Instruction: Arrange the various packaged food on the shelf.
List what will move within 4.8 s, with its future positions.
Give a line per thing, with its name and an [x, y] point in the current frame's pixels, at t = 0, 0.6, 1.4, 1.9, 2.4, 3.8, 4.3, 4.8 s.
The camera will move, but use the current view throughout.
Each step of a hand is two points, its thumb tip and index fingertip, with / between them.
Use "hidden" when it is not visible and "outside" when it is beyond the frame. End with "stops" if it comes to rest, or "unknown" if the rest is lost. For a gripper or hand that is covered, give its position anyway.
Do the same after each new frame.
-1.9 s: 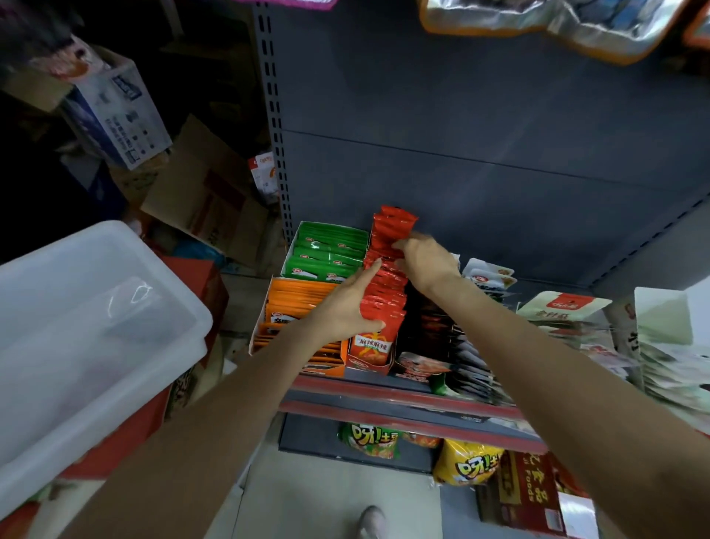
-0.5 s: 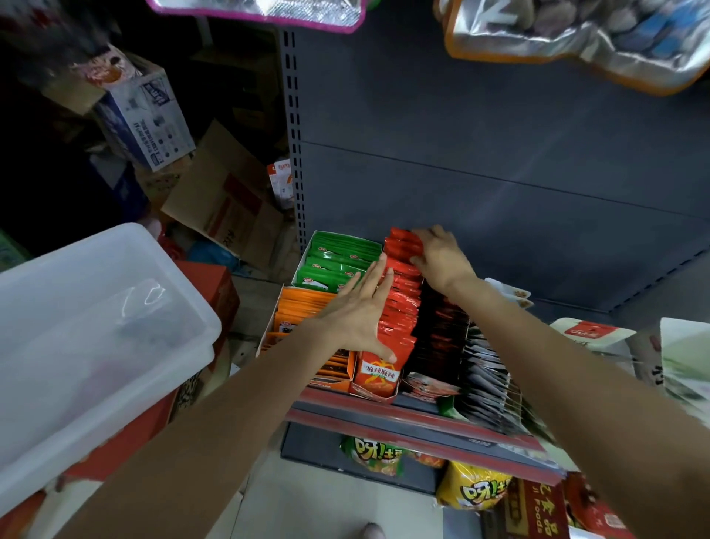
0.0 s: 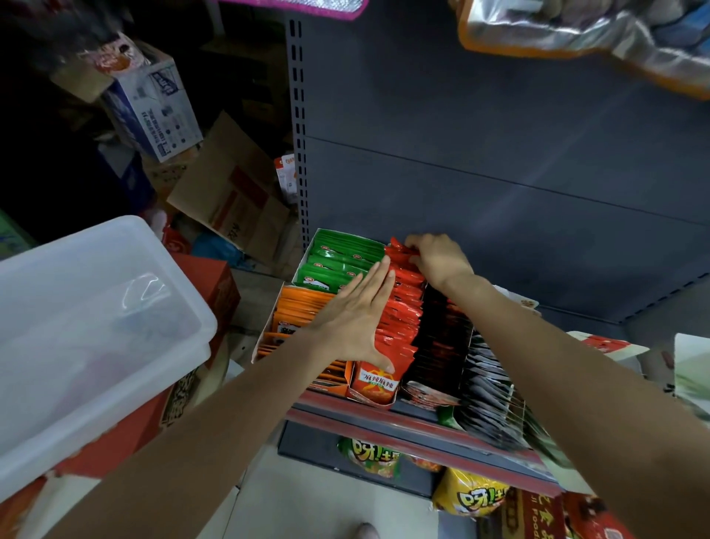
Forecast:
row of red snack packets: [402, 311] [401, 313] [403, 317] [403, 313] [390, 320] [399, 323] [386, 297] [386, 297]
row of black snack packets: [439, 345] [439, 345] [439, 345] [439, 345] [439, 345] [439, 345] [457, 347] [452, 358]
left hand: [399, 367]/[391, 262] [387, 364]/[389, 267] [403, 296]/[381, 257] [398, 304]/[384, 257] [383, 301]/[384, 275] [389, 327]/[399, 288] [461, 409]/[459, 342] [443, 372]/[446, 335]
right hand: [414, 254]/[406, 250] [411, 260]/[399, 247] [417, 260]/[415, 240] [420, 280]/[404, 244] [404, 314]/[404, 277] [420, 335]/[418, 294] [482, 326]/[479, 285] [479, 331]/[480, 317]

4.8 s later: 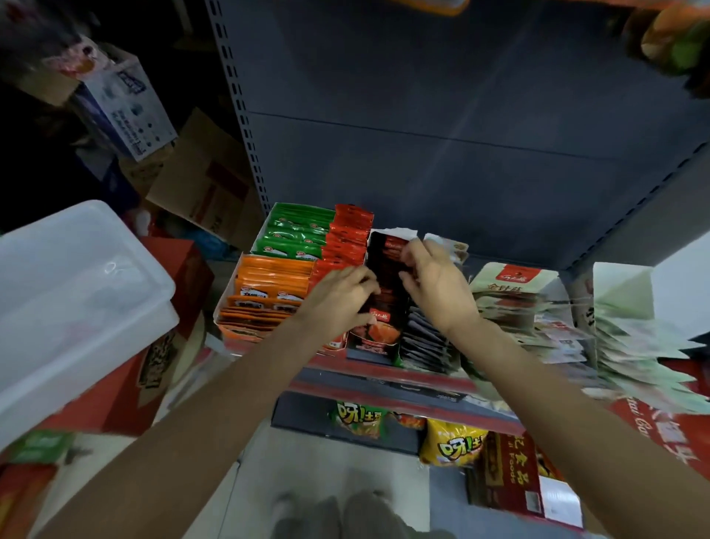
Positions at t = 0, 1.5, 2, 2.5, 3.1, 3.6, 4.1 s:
row of black snack packets: [385, 298] [391, 288] [392, 285] [395, 297] [388, 298] stops
left hand: [378, 311]/[382, 280] [361, 321]/[364, 301] [362, 313]/[377, 302] [361, 309]/[395, 267] [368, 304]/[381, 283] [378, 300]/[381, 284] [377, 268]/[387, 238]
right hand: [407, 272]/[407, 259] [377, 379]/[372, 333] [379, 382]/[369, 338] [381, 390]/[371, 340] [409, 352]/[398, 327] [408, 286]/[404, 276] [411, 285]/[403, 278]

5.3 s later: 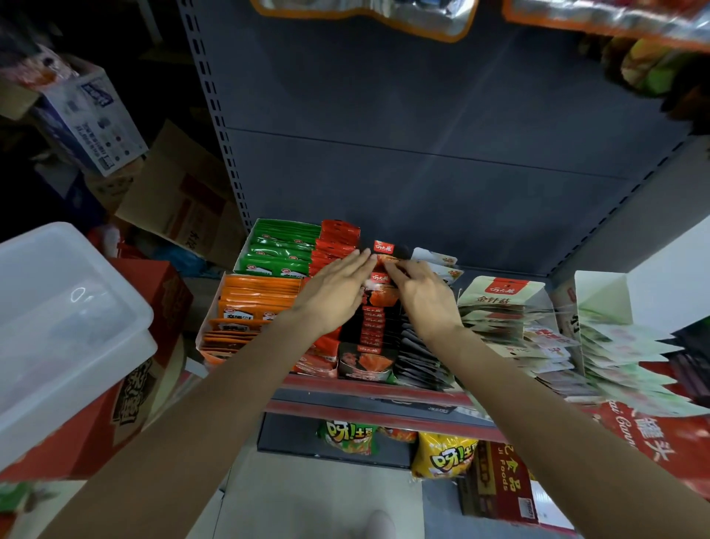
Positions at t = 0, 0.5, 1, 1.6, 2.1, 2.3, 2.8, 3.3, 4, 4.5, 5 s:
row of black snack packets: [374, 312] [377, 312] [377, 315] [381, 312] [376, 320] [383, 319] [383, 318] [377, 310] [371, 294] stops
row of white-and-green snack packets: [419, 350] [419, 350] [419, 350] [419, 350] [419, 350] [419, 350] [419, 350] [419, 350] [435, 334] [437, 336] [437, 326]
left hand: [361, 282]/[373, 244] [380, 295]/[375, 260] [370, 347]/[374, 272] [388, 343]/[377, 255] [380, 301]/[383, 271] [384, 299]/[384, 268] [389, 284]/[380, 249] [401, 305]/[401, 279] [421, 365]/[432, 321] [423, 355]/[433, 321] [427, 358]/[439, 317]
right hand: [406, 295]/[390, 253] [395, 284]/[381, 267] [402, 255]/[388, 252] [402, 264]/[386, 245] [412, 268]/[387, 245] [413, 269]/[387, 247] [413, 264]/[385, 246] [422, 252]/[414, 228] [458, 396]/[450, 383] [433, 420]/[426, 369] [433, 412]/[418, 374]

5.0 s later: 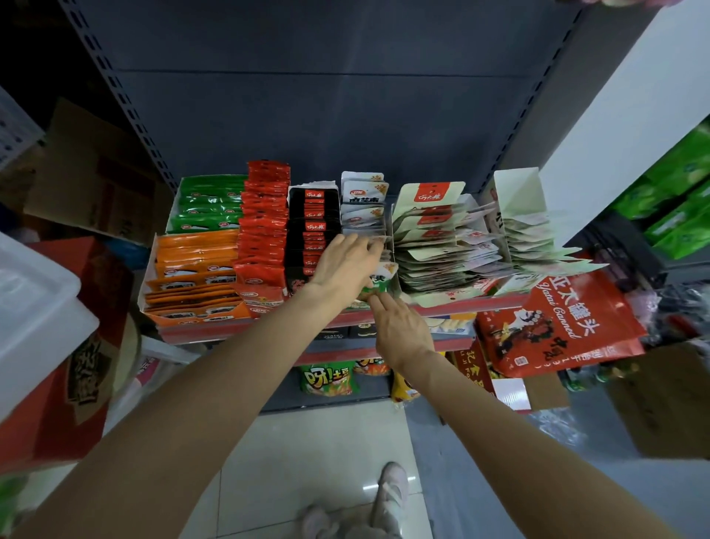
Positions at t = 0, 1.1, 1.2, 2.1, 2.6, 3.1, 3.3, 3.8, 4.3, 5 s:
left hand: [371, 273]/[376, 234] [369, 282]/[371, 210] [364, 277]/[355, 209] [368, 236]/[366, 232] [361, 246]/[362, 221] [355, 233]/[359, 230] [353, 224]/[357, 227] [358, 236]/[367, 208] [361, 246]/[360, 215] [362, 270]/[364, 201]
right hand: [384, 320]/[366, 291] [387, 309]/[396, 264] [375, 303]/[399, 254] [403, 255]/[397, 212] [413, 225]/[390, 202] [410, 282]/[394, 261] [395, 270]/[388, 249] [382, 257]/[384, 231] [394, 322]/[382, 306] [383, 332]/[364, 295]

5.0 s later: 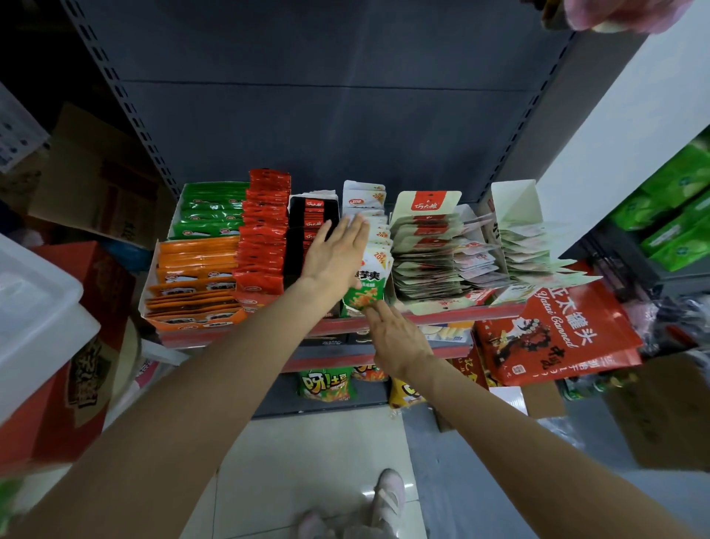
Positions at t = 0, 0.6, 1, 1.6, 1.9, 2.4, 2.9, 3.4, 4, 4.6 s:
left hand: [360, 278]/[363, 211] [367, 285]/[354, 207] [369, 281]/[348, 206] [369, 283]/[346, 205] [368, 283]/[348, 199] [369, 283]/[348, 200] [370, 281]/[347, 197] [370, 284]/[349, 201] [378, 275]/[359, 187] [367, 225]/[357, 194]
right hand: [380, 339]/[362, 303] [390, 205]/[379, 201] [378, 209]/[371, 209] [369, 204]/[358, 189] [374, 195]/[361, 196] [372, 197]/[358, 195] [368, 190]/[355, 199] [371, 192]/[363, 188] [378, 188]/[367, 201] [367, 193]/[359, 200]

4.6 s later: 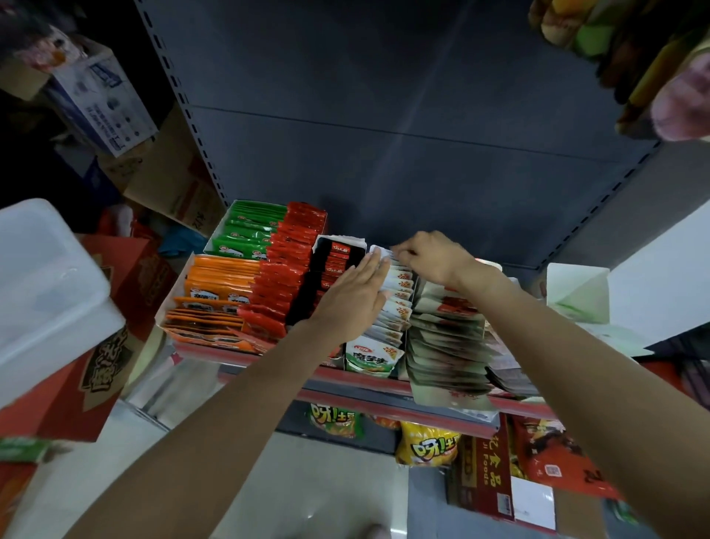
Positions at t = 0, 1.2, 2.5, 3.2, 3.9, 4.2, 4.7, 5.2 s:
row of white-and-green snack packets: [388, 312] [373, 301] stops
row of cream packets with red labels: [447, 337] [454, 322] [439, 307] stops
left hand: [388, 286]/[386, 249] [455, 391]/[447, 298] [421, 377]/[437, 358] [428, 350]/[451, 307] [425, 356]/[478, 308] [421, 366]/[470, 319] [412, 401]/[447, 368] [416, 415]/[449, 395]
right hand: [398, 250]/[390, 253] [488, 322]/[500, 280] [463, 423]/[454, 373] [465, 422]/[444, 378] [468, 422]/[446, 382] [476, 421]/[458, 383] [499, 373]/[490, 352] [484, 379]/[483, 353]

